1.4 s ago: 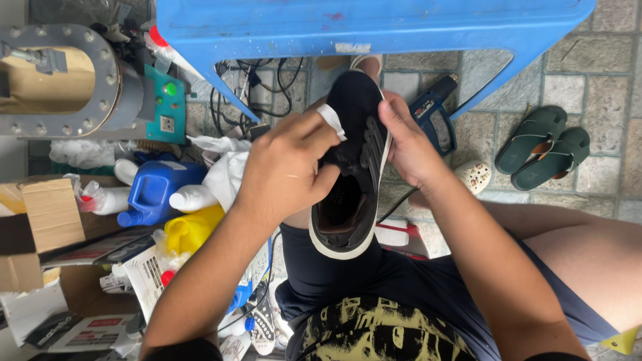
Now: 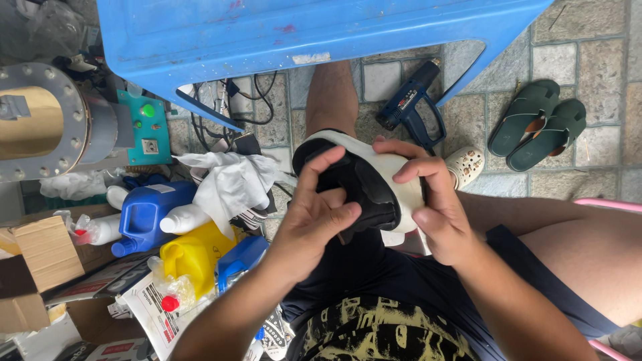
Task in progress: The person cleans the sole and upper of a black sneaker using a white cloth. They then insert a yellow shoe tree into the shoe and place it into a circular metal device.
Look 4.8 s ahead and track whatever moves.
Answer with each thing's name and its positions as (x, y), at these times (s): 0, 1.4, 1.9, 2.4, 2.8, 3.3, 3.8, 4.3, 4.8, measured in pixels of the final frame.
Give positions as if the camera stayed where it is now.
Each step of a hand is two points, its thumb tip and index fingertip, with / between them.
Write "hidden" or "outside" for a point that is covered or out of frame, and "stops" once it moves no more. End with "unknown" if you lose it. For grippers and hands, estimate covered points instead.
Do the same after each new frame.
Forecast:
black sneaker with white sole: (356, 186) (349, 173) (355, 180) (387, 177) (445, 229) (399, 225) (395, 222) (373, 230) (391, 223)
yellow shoe tree: hidden hidden hidden hidden (530, 315) (530, 315) (521, 307) (528, 314) (512, 282)
left hand: (354, 209)/(341, 153) (392, 212)/(387, 175) (392, 228)/(378, 174) (417, 223)/(424, 178) (471, 270)/(514, 230) (398, 277)/(436, 244) (377, 220)/(370, 143) (347, 194)/(365, 170) (388, 208)/(390, 191)
right hand: (405, 210)/(398, 177) (408, 174)/(391, 154) (400, 221)/(410, 161) (414, 229)/(439, 168) (470, 254)/(478, 194) (511, 283)/(527, 274) (482, 275)/(496, 283) (519, 298)/(503, 292) (494, 297)/(498, 293)

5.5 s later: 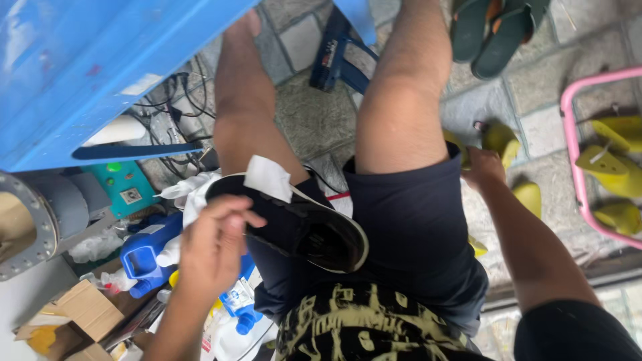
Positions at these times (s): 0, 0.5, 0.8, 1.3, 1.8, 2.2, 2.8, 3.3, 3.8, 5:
black sneaker with white sole: (289, 223) (273, 233) (263, 234) (274, 221) (272, 229) (283, 226) (301, 228) (296, 225) (320, 213) (315, 217)
yellow shoe tree with cord: (456, 150) (433, 312) outside outside outside outside hidden hidden hidden hidden
left hand: (242, 215)/(238, 202) (300, 239)/(284, 236) (309, 248)/(297, 250) (308, 248)/(301, 251) (190, 173)/(251, 160) (205, 165)/(263, 169) (231, 170)/(276, 177) (215, 198)/(243, 158) (278, 213)/(273, 181) (275, 215)/(267, 178)
right hand: (461, 170)/(468, 146) (527, 285)/(536, 234) (446, 345)/(447, 280) (331, 273)/(346, 235) (368, 275)/(339, 237) (354, 250)/(329, 205) (351, 238)/(314, 209) (344, 258)/(312, 190) (349, 226)/(340, 173) (337, 243)/(327, 188)

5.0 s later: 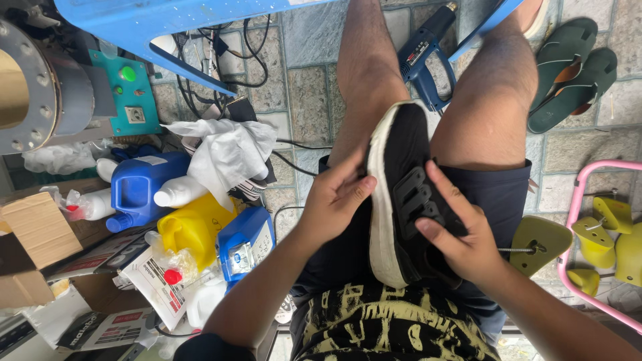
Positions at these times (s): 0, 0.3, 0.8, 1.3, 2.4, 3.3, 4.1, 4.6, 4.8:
black sneaker with white sole: (409, 196) (406, 200) (371, 221) (363, 234) (355, 228) (394, 252) (387, 243) (394, 244) (393, 246)
yellow shoe tree with cord: hidden hidden hidden (380, 244) (454, 245) (422, 214) (413, 204) (402, 205) (403, 207)
left hand: (372, 180)/(368, 139) (376, 179)/(375, 132) (371, 188)/(375, 171) (347, 283)/(354, 189) (391, 276)/(352, 219) (412, 247)/(433, 184) (371, 192)/(371, 174) stops
right hand: (417, 228)/(427, 171) (416, 234)/(424, 176) (402, 280)/(399, 215) (544, 248)/(575, 198) (466, 275)/(462, 213) (546, 251)/(529, 223) (411, 237)/(428, 186) (390, 234)/(420, 190) (393, 235)/(412, 185)

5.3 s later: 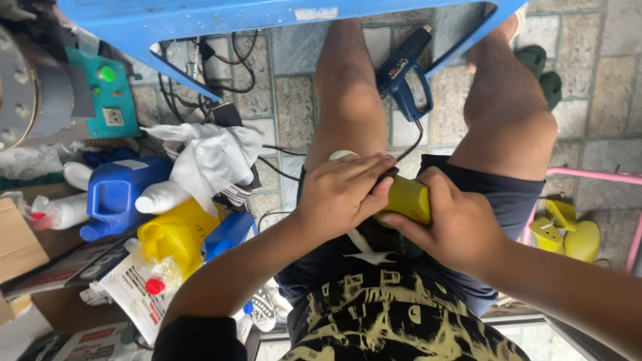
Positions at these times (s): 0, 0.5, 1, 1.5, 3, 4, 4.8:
yellow shoe tree with cord: (406, 201) (417, 193) (405, 189) (412, 184) (387, 204) (376, 201) (407, 211)
left hand: (390, 188)/(389, 168) (402, 167)/(405, 155) (393, 168)/(392, 154) (398, 163)/(397, 148) (370, 222)/(337, 187) (366, 148)/(363, 151) (402, 182)/(402, 162)
right hand: (389, 221)/(422, 184) (397, 211)/(412, 168) (385, 204)/(414, 171) (393, 190)/(421, 165) (378, 205)/(364, 157) (359, 170)/(378, 166) (406, 165)/(399, 157)

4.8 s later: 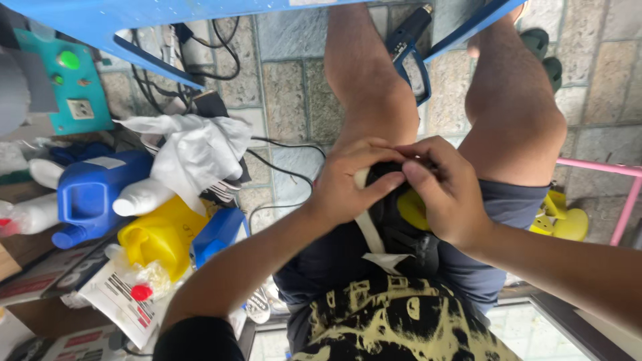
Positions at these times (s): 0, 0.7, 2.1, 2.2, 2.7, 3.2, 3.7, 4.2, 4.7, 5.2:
black sneaker with white sole: (399, 223) (425, 209) (493, 175) (469, 182) (455, 161) (454, 172) (446, 164) (442, 168) (443, 165) (434, 168)
yellow shoe tree with cord: (413, 209) (393, 215) (473, 152) (457, 158) (494, 155) (478, 180) (495, 181) (490, 185) (484, 182) (480, 185)
left hand: (409, 179)/(409, 156) (383, 234)/(400, 189) (495, 213)/(474, 134) (465, 214)/(446, 150) (448, 186)/(464, 134) (447, 183)/(445, 161) (472, 170)/(445, 163) (450, 170)/(428, 165) (457, 202)/(470, 169) (459, 180)/(459, 165)
right hand: (414, 160)/(403, 150) (463, 213)/(403, 187) (480, 196)/(450, 143) (473, 212)/(424, 197) (421, 230)/(472, 196) (430, 200)/(422, 188) (548, 246)/(549, 229) (515, 212)/(522, 190) (506, 209)/(504, 187) (479, 196)/(481, 175)

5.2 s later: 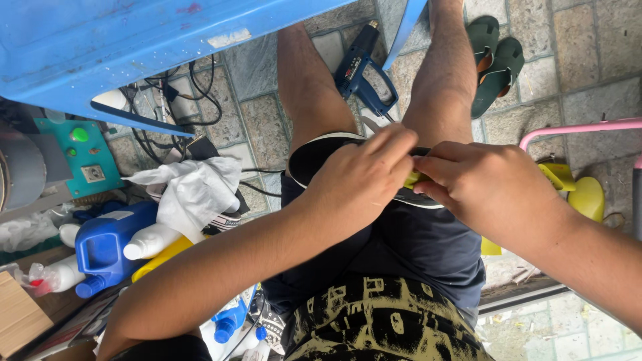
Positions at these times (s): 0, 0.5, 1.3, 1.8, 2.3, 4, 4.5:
black sneaker with white sole: (371, 170) (381, 177) (396, 183) (276, 231) outside outside hidden
yellow shoe tree with cord: (412, 178) (410, 179) (347, 204) (307, 219) outside outside hidden
left hand: (399, 177)/(396, 164) (403, 223)/(403, 146) (393, 213)/(390, 139) (250, 272)/(206, 229) unknown
right hand: (421, 189)/(419, 169) (446, 190)/(428, 175) (418, 197)/(416, 146) (365, 223)/(315, 169) outside (50, 219)/(25, 196) unknown

